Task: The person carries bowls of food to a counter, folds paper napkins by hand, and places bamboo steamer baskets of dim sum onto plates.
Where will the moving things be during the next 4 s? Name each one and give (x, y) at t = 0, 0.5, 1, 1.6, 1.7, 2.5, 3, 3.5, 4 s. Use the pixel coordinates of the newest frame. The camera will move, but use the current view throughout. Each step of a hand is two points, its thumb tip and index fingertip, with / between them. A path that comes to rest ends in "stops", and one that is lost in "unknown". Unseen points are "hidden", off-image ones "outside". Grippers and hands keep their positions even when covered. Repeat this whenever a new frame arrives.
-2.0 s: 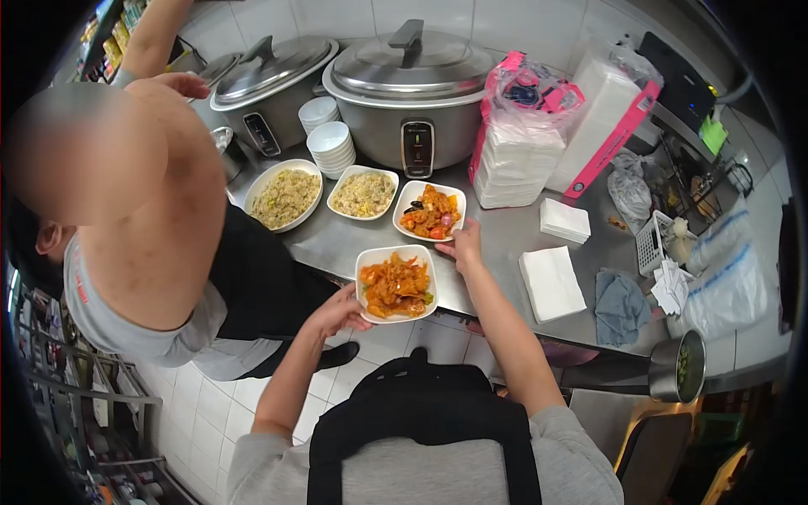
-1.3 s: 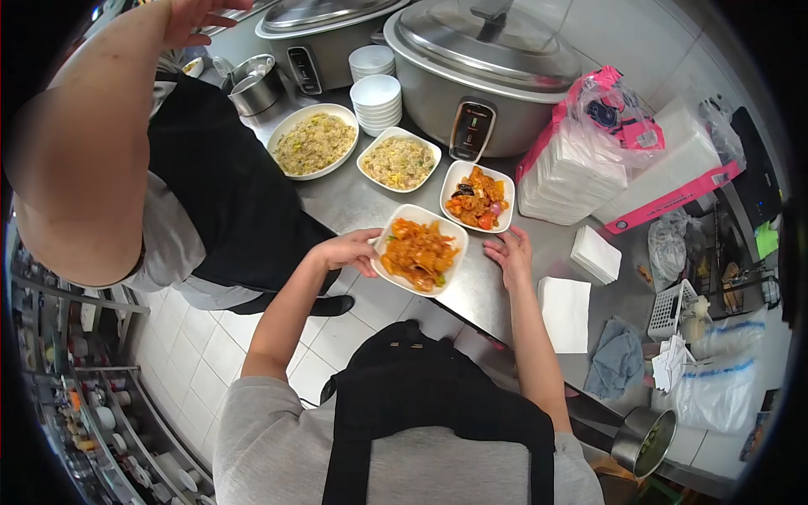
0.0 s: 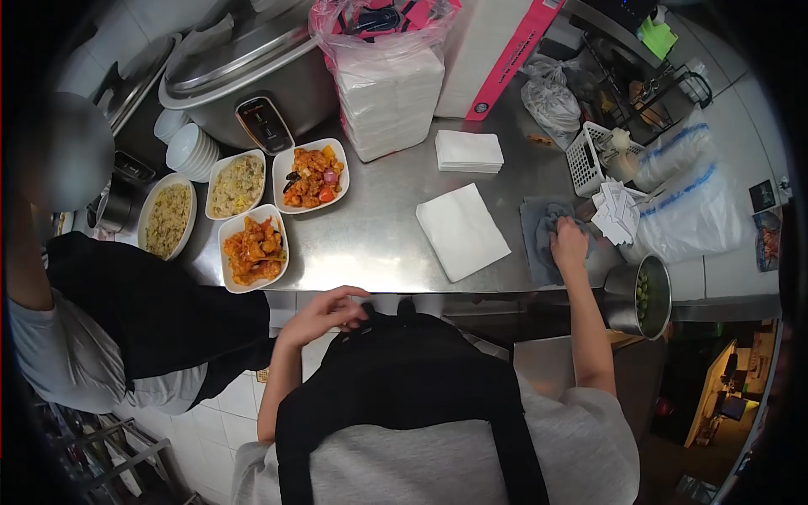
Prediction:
stack of unfolded white paper napkins: (462, 232) (441, 226) (417, 210) stops
left hand: (355, 306)/(363, 294) (409, 237)/(402, 228) (442, 246)/(434, 269) (517, 258)/(512, 248) (485, 219)/(489, 214) (487, 279)/(497, 256) (393, 257)/(398, 230) (391, 256)/(389, 247) (386, 244)/(389, 240)
right hand: (555, 228)/(560, 225) (483, 215)/(481, 204) (473, 217)/(463, 222) (502, 246)/(469, 238) (555, 237)/(506, 225) (446, 239)/(406, 234) (440, 249)/(439, 232) (438, 247)/(439, 242) (442, 237)/(437, 236)

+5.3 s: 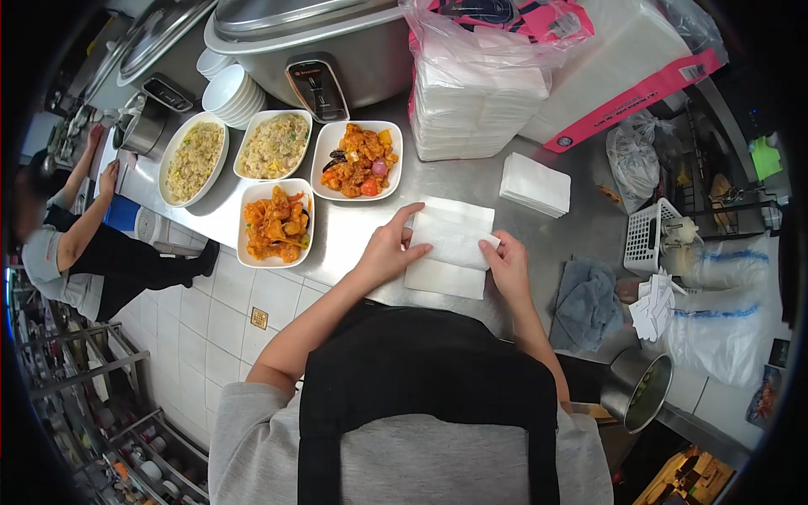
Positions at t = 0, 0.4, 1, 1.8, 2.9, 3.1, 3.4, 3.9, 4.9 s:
white paper napkin: (452, 235) (451, 229) (456, 229) (452, 232) (452, 227) (489, 228) (549, 180) (540, 181) hidden
left hand: (427, 244)/(420, 204) (424, 230)/(412, 186) (464, 241)/(470, 206) (410, 281)/(418, 248) (412, 225)/(454, 243) (475, 227)/(478, 209) (535, 175)/(533, 164) (521, 174)/(513, 150) (410, 248)/(384, 206)
right hand: (480, 240)/(482, 239) (479, 223)/(487, 228) (479, 223)/(488, 226) (473, 272)/(492, 244) (484, 257)/(482, 246) (519, 238)/(531, 210) (573, 188)/(585, 170) (559, 191)/(579, 175) (659, 56)/(650, 61)

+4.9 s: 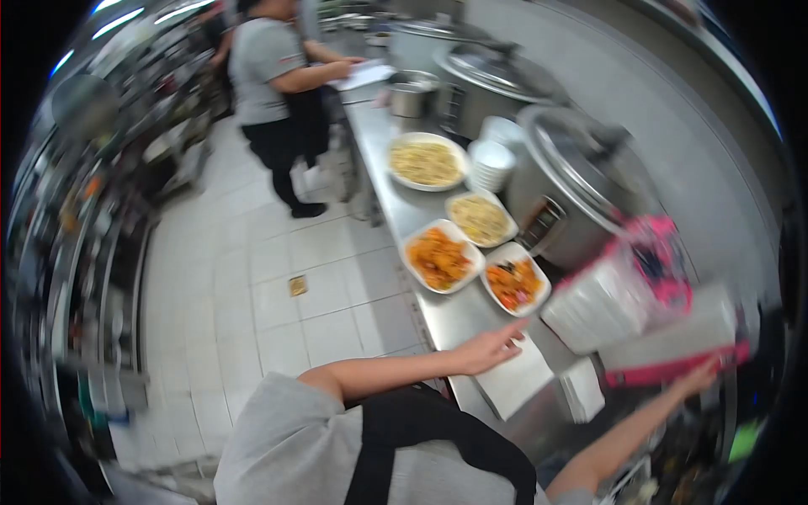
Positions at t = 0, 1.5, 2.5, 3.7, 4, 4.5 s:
left hand: (516, 346)/(523, 314) (476, 347)/(480, 315) (522, 356)/(533, 375) (474, 317)/(483, 319) (474, 336)/(484, 338) (217, 464)/(176, 441)
right hand: (716, 350)/(709, 354) (742, 310)/(741, 314) (498, 378)/(529, 356) (564, 399)/(597, 358) (560, 396)/(595, 352) (571, 384)/(607, 352)

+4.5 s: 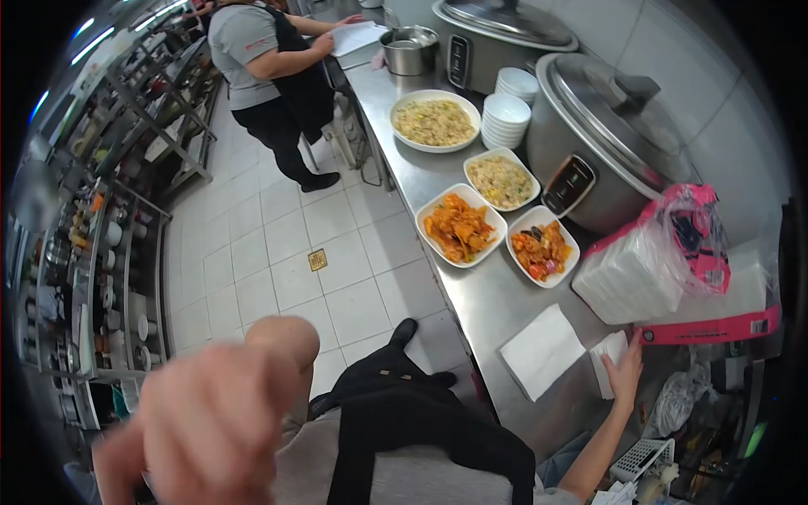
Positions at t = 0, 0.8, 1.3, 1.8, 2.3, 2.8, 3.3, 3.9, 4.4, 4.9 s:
left hand: outside (172, 469)/(167, 457) unknown
right hand: (602, 360)/(639, 327) (658, 332)/(692, 310) (655, 324)/(686, 302) (637, 375)/(664, 357) (636, 384)/(640, 388) (631, 386)/(646, 388) (750, 326)/(768, 331) (754, 324)/(766, 331) (694, 377)/(700, 370) (645, 389)/(634, 382)

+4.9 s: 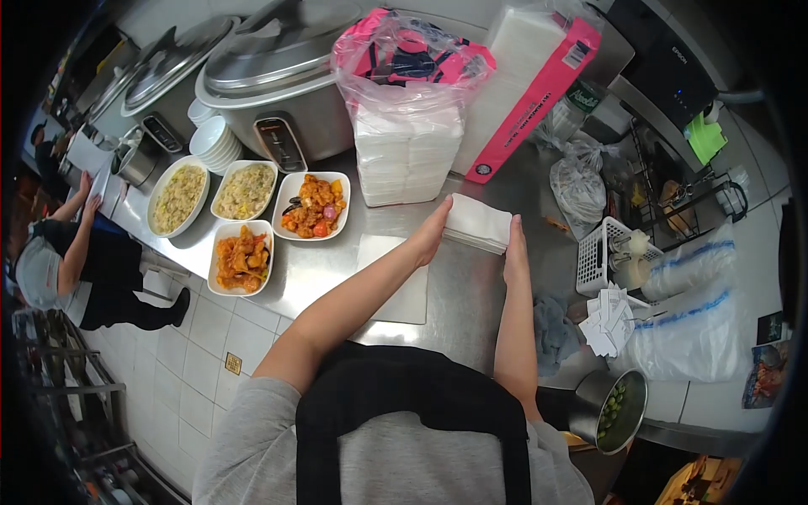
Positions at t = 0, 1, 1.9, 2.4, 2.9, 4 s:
left hand: (453, 192)/(454, 200) (463, 241)/(482, 190) (480, 255)/(477, 200) (448, 255)/(455, 211) (362, 321)/(362, 304) (356, 288)/(360, 281)
right hand: (520, 213)/(511, 216) (493, 251)/(498, 192) (476, 217)/(486, 193) (473, 221)/(490, 188) (389, 320)/(382, 298) (401, 303)/(398, 283)

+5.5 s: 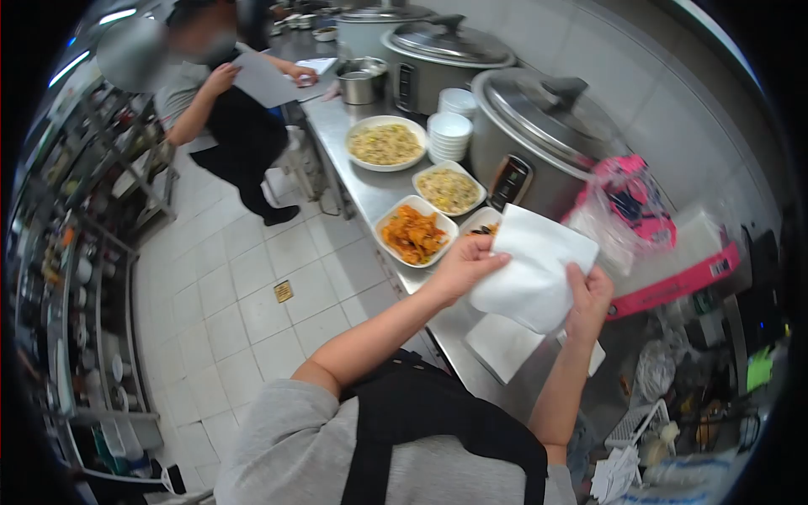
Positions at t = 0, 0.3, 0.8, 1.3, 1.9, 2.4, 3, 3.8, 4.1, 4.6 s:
white paper napkin: (535, 269) (529, 269) (527, 274) (529, 288) (501, 349) (506, 334) (499, 286) (494, 282) (511, 299) (535, 312)
left hand: (508, 255)/(515, 248) (505, 256)/(513, 250) (505, 250)/(514, 249) (516, 264)/(524, 264) (470, 343)/(476, 339) (477, 328)/(468, 333) (492, 272)/(508, 271) (489, 272)/(494, 263) (482, 272)/(472, 250) (504, 304)/(507, 297)
right hand: (569, 261)/(567, 251) (570, 261)/(568, 252) (575, 263)/(569, 263) (562, 275)/(563, 271) (519, 363)/(521, 358) (525, 338)/(524, 336) (502, 305)/(506, 289) (508, 303)/(506, 285) (532, 302)/(533, 290) (552, 316)/(549, 310)

